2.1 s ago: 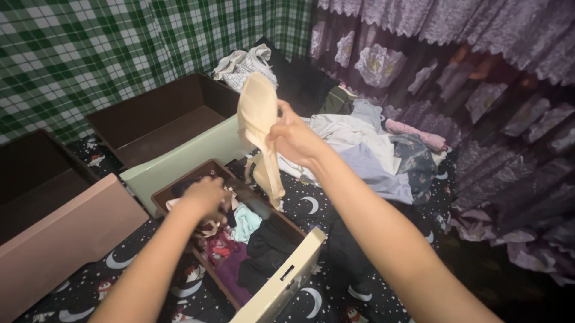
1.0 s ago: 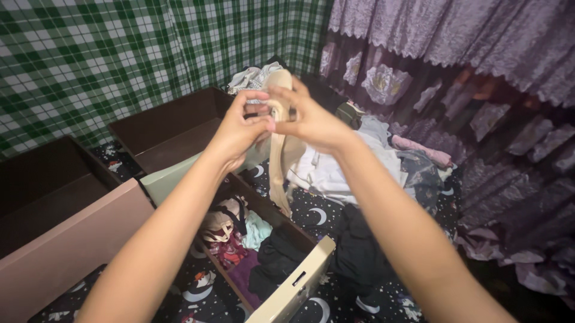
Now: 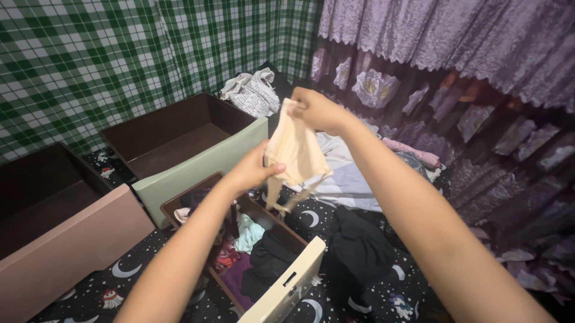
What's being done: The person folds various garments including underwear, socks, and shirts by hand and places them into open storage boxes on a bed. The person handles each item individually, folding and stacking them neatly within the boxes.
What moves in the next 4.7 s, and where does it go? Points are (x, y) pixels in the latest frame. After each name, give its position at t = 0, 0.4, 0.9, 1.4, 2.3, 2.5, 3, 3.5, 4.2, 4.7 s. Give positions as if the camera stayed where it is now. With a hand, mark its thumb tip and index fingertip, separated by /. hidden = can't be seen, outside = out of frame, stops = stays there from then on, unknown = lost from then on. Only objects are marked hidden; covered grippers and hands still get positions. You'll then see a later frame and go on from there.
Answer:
beige bra: (295, 153) (279, 173) (236, 238) (234, 265) (228, 246) stops
black sock: hidden hidden hidden hidden hidden hidden (338, 238) (329, 227) (308, 195) (291, 208)
black sock: hidden hidden hidden hidden hidden hidden hidden hidden (332, 257) (341, 206)
left hand: (283, 168)/(281, 147) (254, 144)/(268, 139) (231, 206)/(212, 191) (218, 256)/(221, 251) (300, 210)/(293, 194) (330, 224)/(329, 205) (326, 260)/(324, 252) (333, 236)/(325, 231) (310, 185)/(307, 184) (288, 180)/(296, 190)
right hand: (288, 112)/(290, 106) (280, 157)/(276, 152) (234, 216)/(236, 182) (228, 242)/(215, 238) (363, 244)/(355, 225) (369, 250)/(355, 242) (361, 231)/(356, 232) (338, 227)/(337, 222) (326, 248)/(325, 247) (353, 177)/(347, 176)

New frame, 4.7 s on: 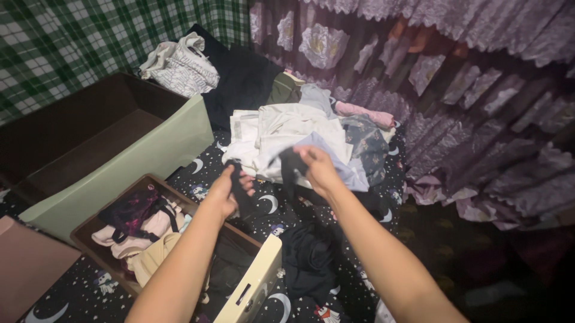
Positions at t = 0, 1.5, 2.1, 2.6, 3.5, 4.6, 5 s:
black sock: (241, 193) (180, 261) (182, 242) (185, 236) (184, 257) (220, 282) hidden
black sock: (293, 184) (218, 247) (211, 215) (200, 225) (188, 256) (224, 278) hidden
left hand: (232, 163)/(244, 172) (179, 245)/(173, 236) (183, 225)/(170, 211) (183, 224)/(177, 215) (174, 248)/(186, 218) (208, 308)/(204, 277) (208, 286)/(191, 262)
right hand: (301, 151)/(295, 150) (237, 246)/(238, 243) (208, 204)/(218, 173) (211, 214)/(211, 199) (199, 229)/(214, 231) (231, 233)/(232, 228) (315, 210)/(312, 190)

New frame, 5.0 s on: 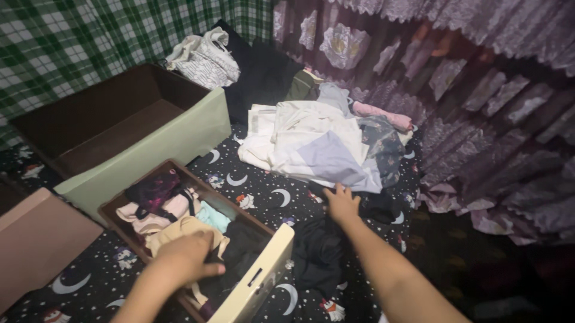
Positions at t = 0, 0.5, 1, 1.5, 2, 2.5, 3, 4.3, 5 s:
black sock: (334, 199) (282, 180) (265, 177) (237, 160) (248, 186) (205, 225) (212, 265) hidden hidden
black sock: hidden (358, 199) (358, 198) (278, 189) (254, 187) (211, 227) (216, 267) hidden hidden
bundle of white and lavender clothes: (311, 146) (311, 146) (311, 146) (311, 146) (311, 146) (311, 146) (311, 146) (286, 135) (262, 157)
small dark navy garment: (377, 206) (377, 206) (377, 206) (377, 206) (377, 206) (377, 206) (377, 206) (377, 206) (325, 195)
left hand: (221, 271)/(206, 247) (264, 192)/(248, 168) (264, 168)/(250, 156) (235, 152)/(243, 152) (257, 181)/(259, 170) (209, 194)/(203, 184) (211, 279)/(202, 248) (247, 189)/(224, 136) (242, 177)/(240, 162)
right hand: (327, 207)/(326, 187) (298, 168)/(300, 164) (352, 197)/(363, 195) (286, 176)/(267, 174) (247, 123)/(238, 114) (207, 212)/(203, 184) (216, 270)/(213, 241) (263, 140)/(267, 128) (317, 196)/(313, 188)

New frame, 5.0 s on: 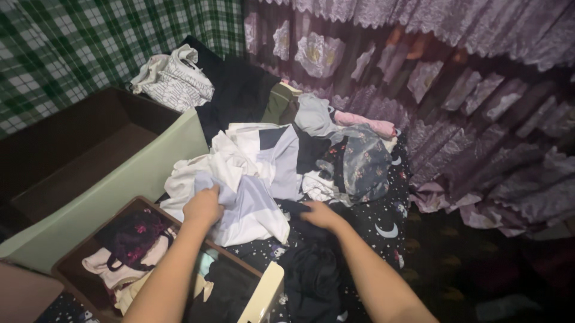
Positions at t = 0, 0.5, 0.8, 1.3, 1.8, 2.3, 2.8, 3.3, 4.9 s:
bundle of white and lavender clothes: (238, 187) (224, 188) (220, 200) (215, 202) (216, 203) (182, 208) stops
small dark navy garment: (310, 220) (291, 203) (265, 226) (274, 202) stops
blue patterned garment: hidden (280, 173) (280, 173) (277, 162) (299, 97) (296, 167) stops
narrow cream-front drawer of underwear: (171, 274) (171, 274) (171, 274) (171, 274) (171, 274) (182, 292) (134, 254) outside outside
left hand: (219, 209)/(217, 192) (224, 191)/(225, 174) (221, 210)/(220, 209) (219, 222)/(216, 217) (217, 202)/(219, 194) (119, 306)/(107, 314) (13, 315)/outside outside unknown
right hand: (303, 218)/(298, 209) (252, 209)/(243, 196) (260, 217)/(247, 215) (280, 164)/(285, 152) (312, 83)/(315, 68) (206, 253)/(207, 245) (179, 191)/(160, 191) outside outside

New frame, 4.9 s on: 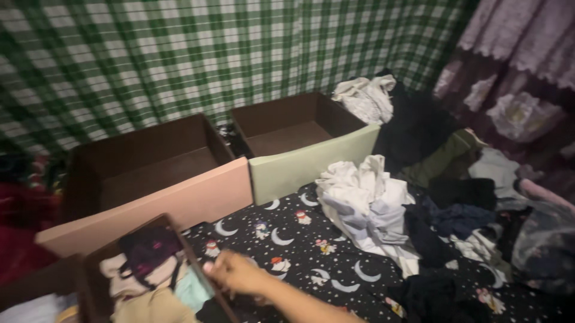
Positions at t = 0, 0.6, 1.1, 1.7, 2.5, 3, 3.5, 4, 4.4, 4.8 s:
bundle of white and lavender clothes: (367, 205) (382, 199) (426, 170) (443, 159) stops
large green-front drawer: (301, 142) (321, 128) (331, 135) (341, 154) (327, 151) (320, 151) (314, 150) (314, 140) (310, 150) (335, 140)
crumpled black garment: (436, 301) hidden hidden hidden (463, 187) (452, 195) (522, 171) stops
black shorts: (415, 135) (415, 135) (415, 135) (415, 135) (415, 135) (415, 135) (415, 135) (415, 135) (406, 127) (403, 61)
right hand: (212, 271)/(226, 271) (369, 203)/(359, 193) (436, 169)/(435, 154) (422, 224)/(403, 208) (439, 188)/(427, 184) (444, 190)/(436, 186) (439, 170)/(439, 169) (390, 131)/(390, 119) (398, 122)/(398, 114) (426, 30)/(420, 32)

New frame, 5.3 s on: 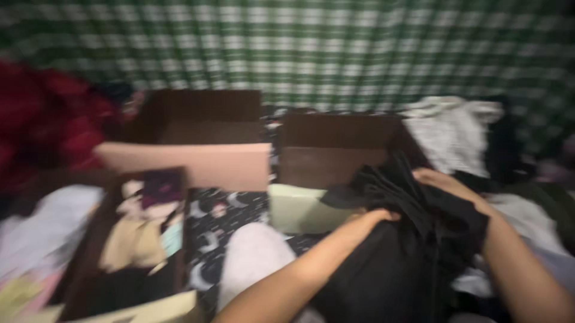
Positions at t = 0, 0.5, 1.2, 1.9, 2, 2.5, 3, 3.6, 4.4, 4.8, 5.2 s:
black shorts: (404, 242) (359, 247) (369, 214) (421, 220) (436, 199) (388, 285) (392, 274) (392, 161) (374, 160) (372, 162) (383, 163)
left hand: (388, 216)/(396, 212) (350, 224)/(365, 215) (338, 180)/(351, 187) (416, 198)/(396, 165) (426, 186)/(414, 147) (378, 293)/(362, 275) (378, 264)/(368, 248) (371, 130)/(368, 136) (391, 169)/(386, 149) (381, 180)/(378, 163) (397, 178)/(395, 172)
right hand: (394, 174)/(381, 172) (389, 212)/(389, 182) (394, 204)/(400, 172) (430, 204)/(457, 169) (456, 192)/(469, 163) (403, 313)/(400, 296) (408, 274)/(413, 263) (402, 130)/(406, 132) (387, 162)/(390, 155) (388, 171)/(388, 170) (532, 188)/(563, 178)

